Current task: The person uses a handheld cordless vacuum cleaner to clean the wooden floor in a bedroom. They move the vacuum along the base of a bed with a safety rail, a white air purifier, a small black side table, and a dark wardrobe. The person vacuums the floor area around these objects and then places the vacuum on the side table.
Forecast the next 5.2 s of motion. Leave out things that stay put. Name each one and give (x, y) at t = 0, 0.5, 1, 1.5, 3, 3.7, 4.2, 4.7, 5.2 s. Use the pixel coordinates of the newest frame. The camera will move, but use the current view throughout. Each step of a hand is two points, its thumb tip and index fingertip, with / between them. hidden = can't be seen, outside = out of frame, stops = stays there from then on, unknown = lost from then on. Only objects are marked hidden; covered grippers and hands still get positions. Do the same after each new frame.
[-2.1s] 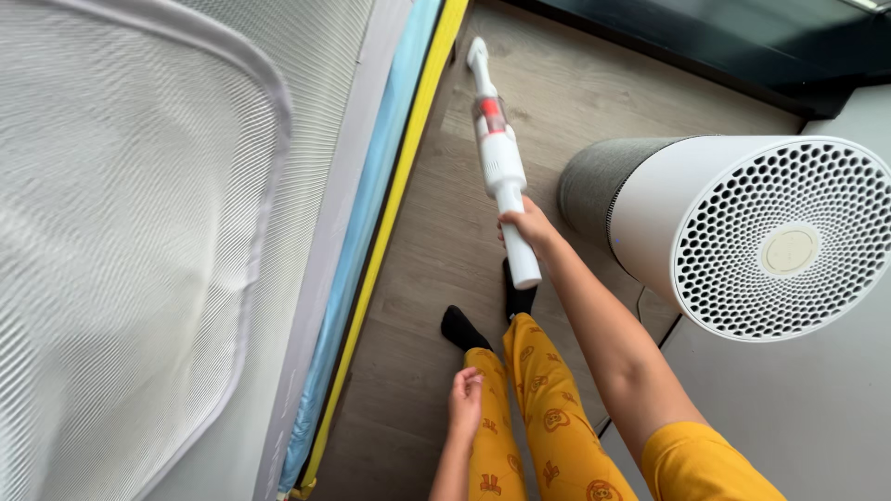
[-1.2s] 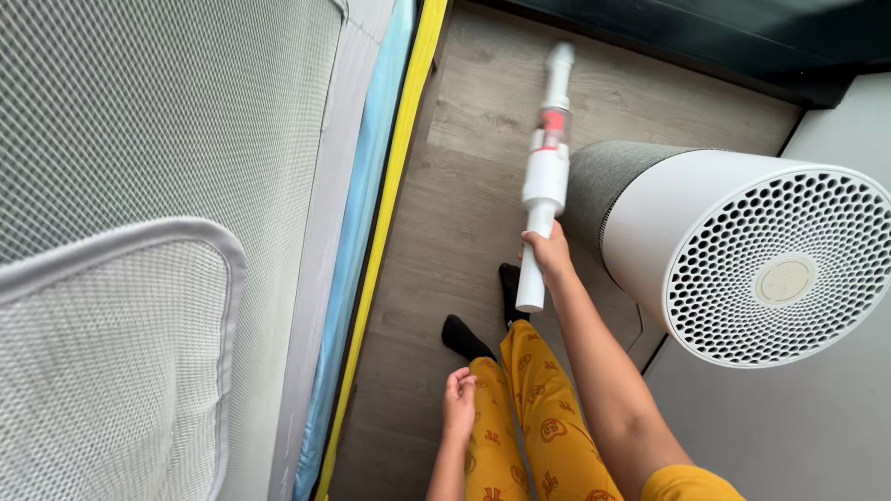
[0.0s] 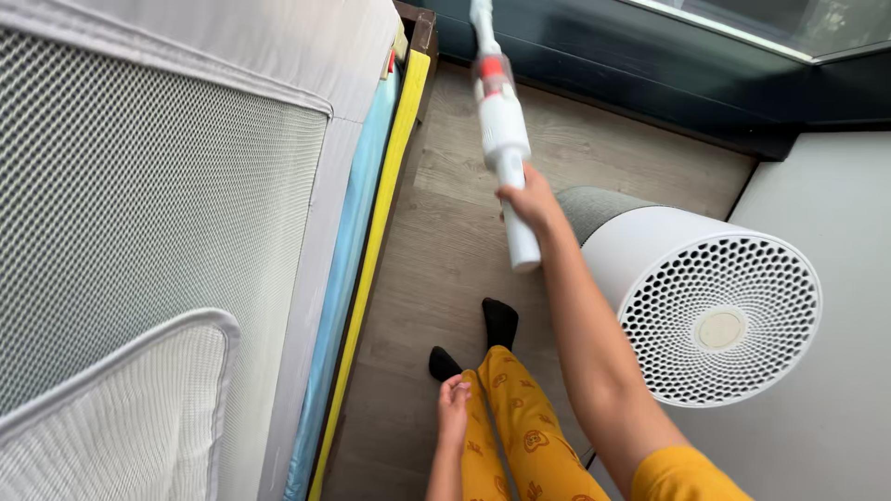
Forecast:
white handheld cordless vacuum cleaner: (503, 129) (490, 62) (479, 47) (514, 91) (498, 167) (524, 238) (460, 323) (518, 346) (559, 428)
left hand: (462, 384)/(462, 377) (444, 404)/(441, 396) (445, 402)/(443, 395) (441, 418)/(440, 412) (451, 404)/(450, 396) (425, 423)/(426, 415) (407, 429)/(409, 421) (398, 445)/(399, 437) (427, 463)/(428, 454)
right hand: (500, 193)/(504, 170) (515, 112)/(503, 105) (516, 114)/(500, 101) (517, 142)/(523, 129) (499, 232)/(509, 204) (497, 280)/(509, 271) (483, 373)/(489, 341) (512, 397)/(534, 375) (544, 471)/(560, 453)

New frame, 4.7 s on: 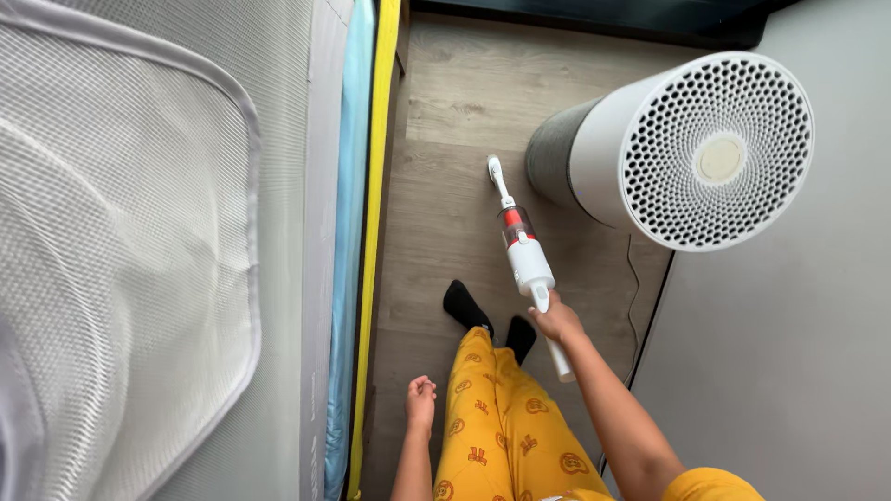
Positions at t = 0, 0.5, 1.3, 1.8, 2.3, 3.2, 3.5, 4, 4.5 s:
white handheld cordless vacuum cleaner: (529, 263) (585, 337) (654, 320) (626, 314) (492, 314) (479, 432) (536, 429) (582, 455) outside
left hand: (429, 374)/(429, 369) (461, 390)/(461, 384) (483, 427)/(481, 420) (485, 430)/(483, 422) (447, 452)/(446, 444) (421, 490)/(420, 482) (436, 489)/(434, 481) outside outside
right hand: (532, 311)/(551, 289) (577, 379)/(590, 362) (632, 352)/(635, 346) (603, 356)/(613, 340) (503, 362)/(504, 332) (508, 481)/(506, 445) (524, 481)/(541, 454) (553, 477)/(557, 470) outside

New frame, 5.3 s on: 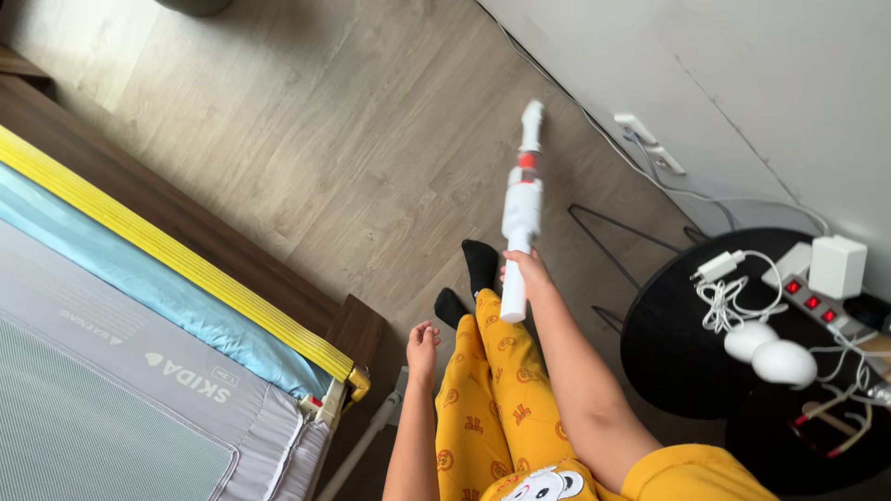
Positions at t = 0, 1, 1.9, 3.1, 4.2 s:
white handheld cordless vacuum cleaner: (522, 209) (497, 256) (545, 335) (469, 397) (517, 459)
left hand: (428, 327)/(432, 322) (424, 354)/(427, 349) (468, 399)/(467, 393) (473, 469)/(472, 460) outside
right hand: (505, 252)/(510, 244) (495, 305)/(505, 287) (555, 387)/(564, 356) (503, 425)/(496, 396) (559, 483)/(543, 453)

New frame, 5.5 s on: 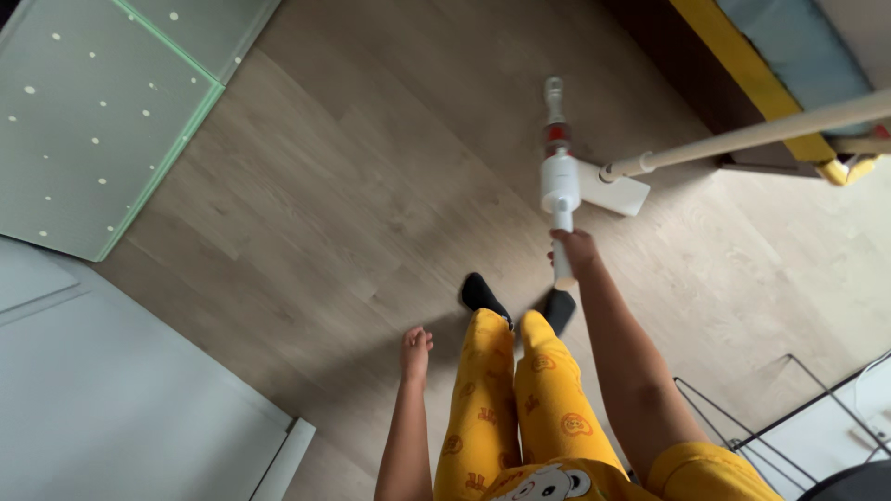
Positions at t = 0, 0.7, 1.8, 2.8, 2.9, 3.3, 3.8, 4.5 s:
white handheld cordless vacuum cleaner: (560, 182) (535, 80) outside outside outside outside outside outside
left hand: (420, 328)/(422, 324) (427, 264)/(428, 263) (330, 110)/(338, 115) outside outside outside outside outside
right hand: (552, 233)/(556, 234) (522, 149)/(531, 136) outside outside outside outside outside outside

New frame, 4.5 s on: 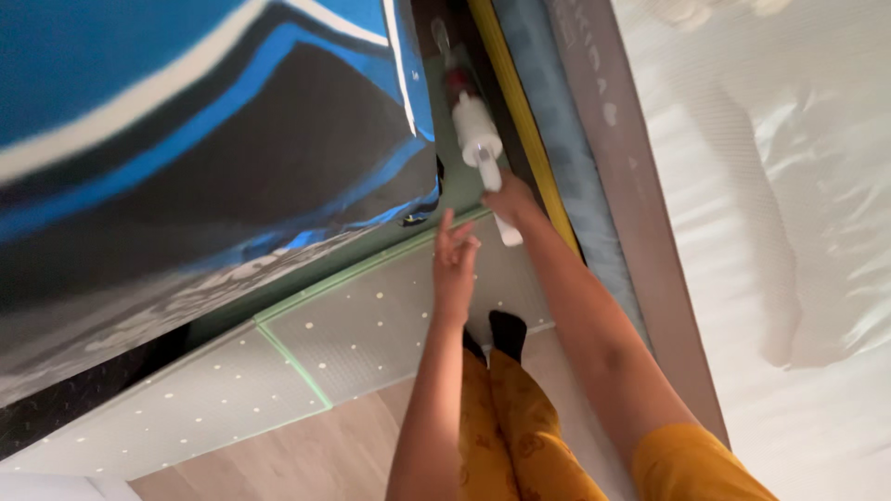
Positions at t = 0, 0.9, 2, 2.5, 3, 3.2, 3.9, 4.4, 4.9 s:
white handheld cordless vacuum cleaner: (476, 132) (454, 141) (500, 263) (443, 385) outside outside outside outside outside
left hand: (471, 241)/(448, 214) (454, 349)/(434, 339) (461, 404)/(442, 396) (441, 466)/(427, 458) outside outside outside outside outside
right hand: (483, 197)/(493, 170) (466, 184)/(467, 150) (524, 330)/(523, 306) (494, 443)/(494, 411) outside/(434, 500) outside outside outside outside

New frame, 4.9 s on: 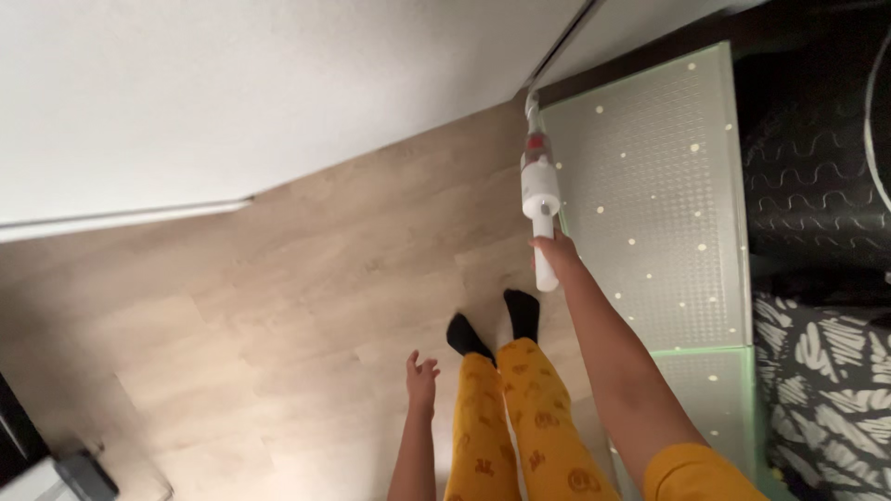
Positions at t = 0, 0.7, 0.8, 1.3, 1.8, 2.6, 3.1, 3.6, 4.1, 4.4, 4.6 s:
white handheld cordless vacuum cleaner: (540, 188) (442, 215) (418, 225) (320, 257) (261, 286) (130, 272) (47, 283) outside outside outside outside
left hand: (430, 359)/(416, 350) (452, 374)/(443, 370) (451, 382)/(441, 379) (374, 394)/(371, 393) (334, 401)/(339, 403) (193, 369)/(204, 369) (91, 384)/(107, 385) (36, 372)/(58, 371) (41, 428)/(66, 425) (46, 425)/(73, 420) (36, 412)/(65, 407)
right hand: (532, 241)/(537, 234) (447, 272)/(453, 266) (429, 281)/(437, 274) (340, 305)/(348, 297) (295, 317)/(297, 300) (163, 299)/(176, 290) (73, 308)/(91, 297) outside outside outside outside

